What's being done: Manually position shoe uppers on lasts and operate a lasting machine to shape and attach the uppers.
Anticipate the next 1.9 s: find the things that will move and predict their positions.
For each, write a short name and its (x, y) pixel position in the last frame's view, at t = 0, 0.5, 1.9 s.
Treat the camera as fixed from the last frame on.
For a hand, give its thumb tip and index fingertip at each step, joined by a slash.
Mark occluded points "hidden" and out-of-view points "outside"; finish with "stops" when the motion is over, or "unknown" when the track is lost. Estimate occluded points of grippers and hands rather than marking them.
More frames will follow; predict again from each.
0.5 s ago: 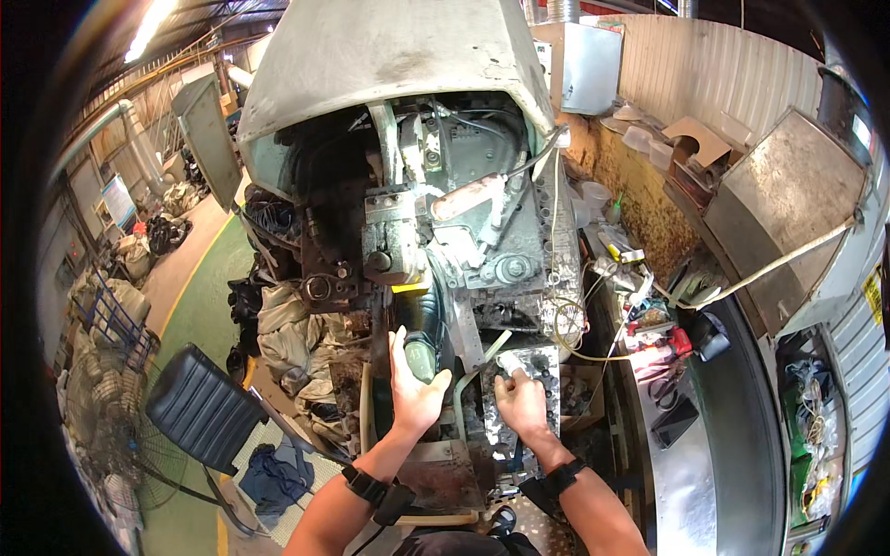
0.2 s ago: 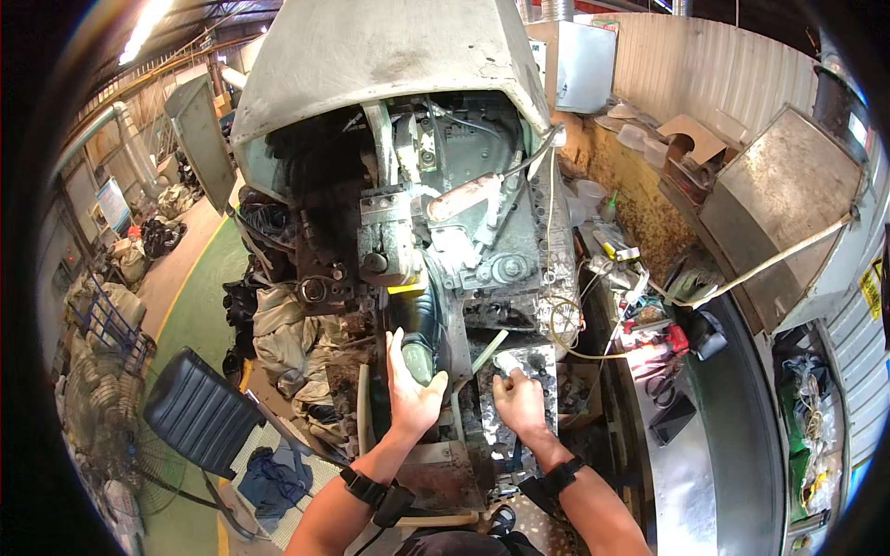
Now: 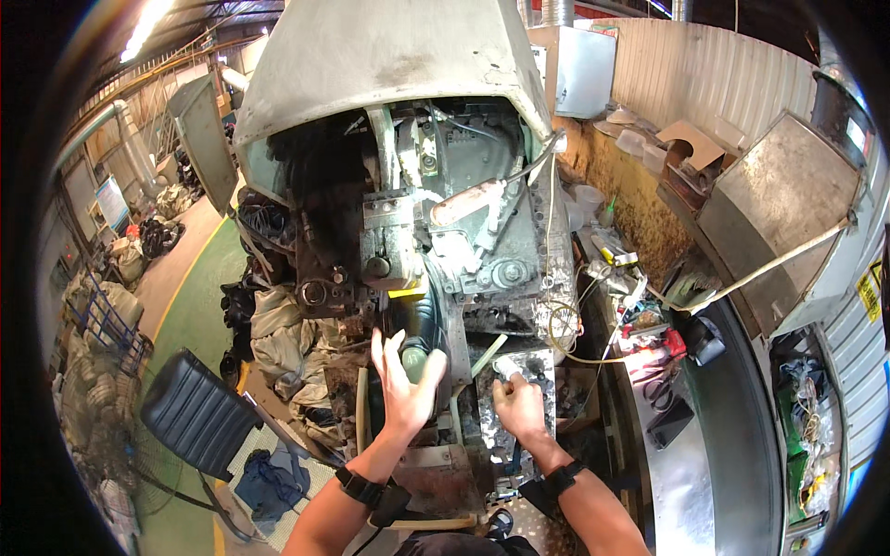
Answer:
black shoe upper on green last: (414, 335) (418, 330) (436, 336)
left hand: (437, 361)/(399, 329) (438, 355)/(404, 319) (381, 397)/(375, 375)
right hand: (496, 382)/(507, 390) (500, 377)/(507, 383) (421, 392)/(461, 342)

